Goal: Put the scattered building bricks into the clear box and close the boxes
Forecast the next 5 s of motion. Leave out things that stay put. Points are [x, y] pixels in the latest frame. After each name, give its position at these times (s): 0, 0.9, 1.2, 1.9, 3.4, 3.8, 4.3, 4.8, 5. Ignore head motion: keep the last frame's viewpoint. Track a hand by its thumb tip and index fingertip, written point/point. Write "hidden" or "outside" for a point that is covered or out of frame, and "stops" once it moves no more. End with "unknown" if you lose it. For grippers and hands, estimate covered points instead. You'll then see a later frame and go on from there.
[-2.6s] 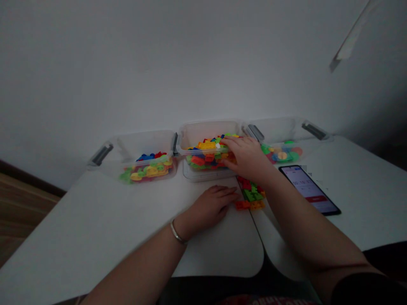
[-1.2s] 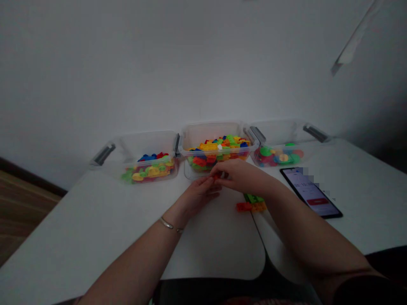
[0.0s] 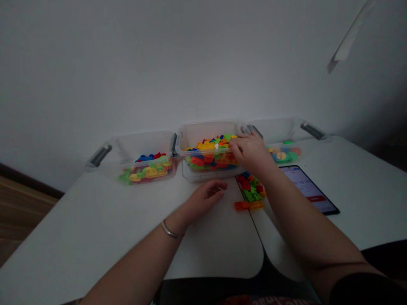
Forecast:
small orange brick: [238, 205] [227, 205] [219, 190] [209, 176] hidden hidden hidden hidden hidden
small orange brick: [245, 205] [245, 205] [245, 205] [245, 205] [245, 205] [239, 205] [232, 204] [220, 192] [204, 179]
left hand: [225, 194]/[228, 188] [228, 207]/[231, 209] [219, 195]/[220, 191] [212, 179]/[210, 174] [228, 207]/[235, 186] [240, 229]/[252, 206] [230, 209]/[234, 207] [224, 193]/[218, 191] [219, 184]/[212, 179]
right hand: [233, 144]/[229, 149] [228, 147]/[220, 137] [217, 163]/[212, 164] [207, 175]/[211, 173] [228, 149]/[228, 139] [226, 152]/[228, 136] [226, 151]/[227, 135] [219, 160]/[212, 154] [210, 181]/[201, 179]

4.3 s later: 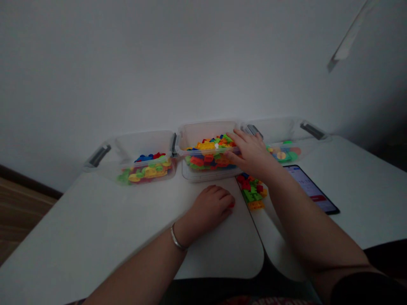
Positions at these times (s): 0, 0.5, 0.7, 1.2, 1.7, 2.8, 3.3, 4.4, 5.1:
small orange brick: [232, 204] [220, 192] [204, 180] [208, 181] [234, 139] hidden hidden hidden hidden
long yellow brick: [256, 205] [256, 205] [256, 205] [256, 205] [256, 205] [256, 205] [258, 204] hidden [214, 181]
left hand: [230, 209]/[233, 207] [223, 193]/[217, 191] [218, 184]/[211, 179] [215, 181]/[212, 177] [212, 179]/[211, 172] [234, 206]/[246, 205] [248, 212]/[254, 208] [236, 202]/[243, 204] [213, 168]/[208, 161]
right hand: [226, 151]/[227, 135] [218, 160]/[211, 154] [209, 181]/[201, 179] [210, 184]/[203, 185] [235, 143]/[226, 138] [226, 155]/[224, 132] [225, 154]/[224, 132] [226, 153]/[222, 133] [212, 187]/[206, 176]

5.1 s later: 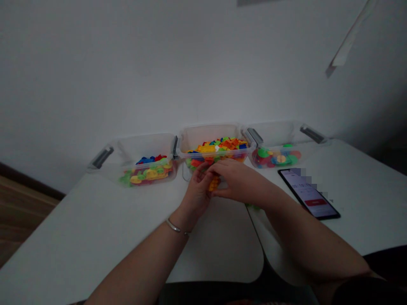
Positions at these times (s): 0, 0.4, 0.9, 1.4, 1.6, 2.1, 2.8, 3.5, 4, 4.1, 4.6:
long yellow brick: [214, 184] [228, 153] [239, 143] hidden hidden hidden hidden hidden hidden hidden hidden
long green brick: [250, 200] [250, 200] [250, 200] [250, 200] [250, 200] [253, 204] [241, 207] [217, 178] [216, 174] [221, 161] [239, 145]
left hand: [214, 171]/[209, 164] [216, 172]/[212, 166] [231, 204]/[240, 192] [247, 226]/[253, 201] [247, 225]/[253, 204] [243, 210]/[256, 205] [237, 206]/[242, 205] [220, 181]/[214, 175] [218, 178]/[211, 173] [216, 178]/[211, 174] [222, 197]/[226, 189]
right hand: [212, 190]/[207, 179] [228, 161]/[223, 144] [234, 144]/[231, 142] [231, 148]/[225, 142] [233, 150]/[225, 142] [231, 152]/[223, 143] [230, 153]/[224, 144] [220, 178]/[214, 177] [224, 174]/[218, 173] [229, 164]/[224, 161] [241, 147]/[240, 145]

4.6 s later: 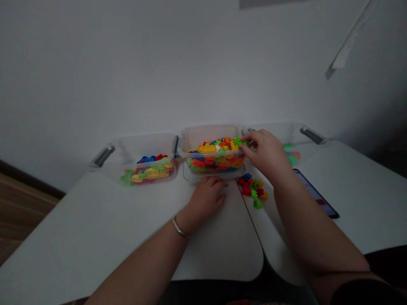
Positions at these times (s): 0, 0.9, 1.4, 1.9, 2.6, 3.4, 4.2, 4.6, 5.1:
bunch of mixed-colour bricks: [252, 187] [252, 187] [244, 187] [241, 186] [231, 188] [229, 193] [217, 189] stops
left hand: [223, 195]/[227, 186] [224, 204]/[225, 191] [225, 203]/[227, 190] [224, 198]/[225, 186] [221, 195]/[226, 181] [229, 201]/[232, 184] [228, 207]/[232, 193] [226, 207]/[230, 190] [222, 202]/[226, 191]
right hand: [242, 145]/[241, 143] [244, 171]/[247, 169] [239, 193]/[242, 175] [240, 190]/[240, 180] [226, 193]/[225, 182] [283, 201]/[279, 198] [252, 196]/[244, 191] [248, 194]/[241, 191] [244, 135]/[241, 134]

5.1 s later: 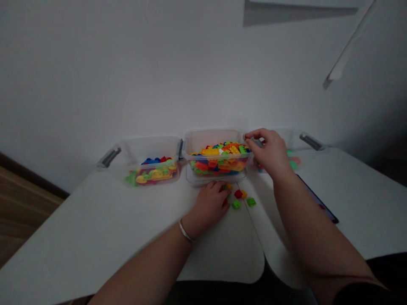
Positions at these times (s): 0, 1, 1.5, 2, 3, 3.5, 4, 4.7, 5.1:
small red brick: [238, 194] [238, 194] [234, 188] [216, 177] [202, 170] [206, 170] [208, 168] [217, 171] [248, 140]
small yellow brick: [244, 195] [244, 195] [234, 186] [222, 176] [239, 143] [237, 147] hidden hidden hidden
left hand: [227, 203]/[231, 193] [209, 183]/[210, 181] [207, 181]/[210, 181] [213, 181]/[214, 175] [206, 173]/[200, 168] [209, 172]/[203, 168] [212, 171]/[205, 167] [218, 173]/[211, 171] [209, 178]/[208, 177]
right hand: [249, 141]/[246, 139] [245, 186]/[237, 184] [234, 185]/[233, 188] [220, 182]/[217, 174] [241, 148]/[238, 147] [237, 149]/[234, 143] [227, 158]/[219, 149] [218, 170]/[216, 169] [249, 142]/[247, 141]

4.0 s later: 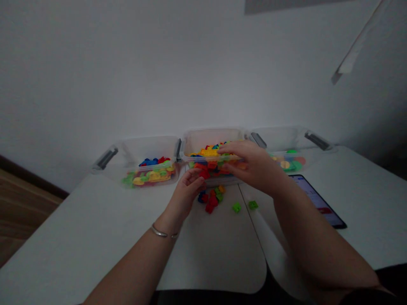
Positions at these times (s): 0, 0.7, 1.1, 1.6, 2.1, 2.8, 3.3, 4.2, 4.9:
small red brick: [204, 174] [214, 177] [249, 142] [246, 148] stops
small blue brick: [203, 192] [203, 192] [203, 192] [203, 192] [205, 193] [210, 188] [214, 184] [251, 146] hidden
left hand: [208, 179]/[201, 173] [214, 181]/[208, 176] [205, 184]/[204, 183] [199, 189]/[205, 186] [202, 192]/[212, 192] [199, 191]/[203, 191] [214, 184]/[210, 182] [210, 191]/[208, 187] [208, 205]/[211, 195]
right hand: [224, 164]/[216, 154] [215, 177]/[212, 175] [251, 144]/[248, 143] [247, 148]/[248, 154] [245, 150]/[246, 152] [234, 165]/[233, 162] [213, 189]/[210, 183] [252, 148]/[252, 146] [240, 158]/[245, 158]

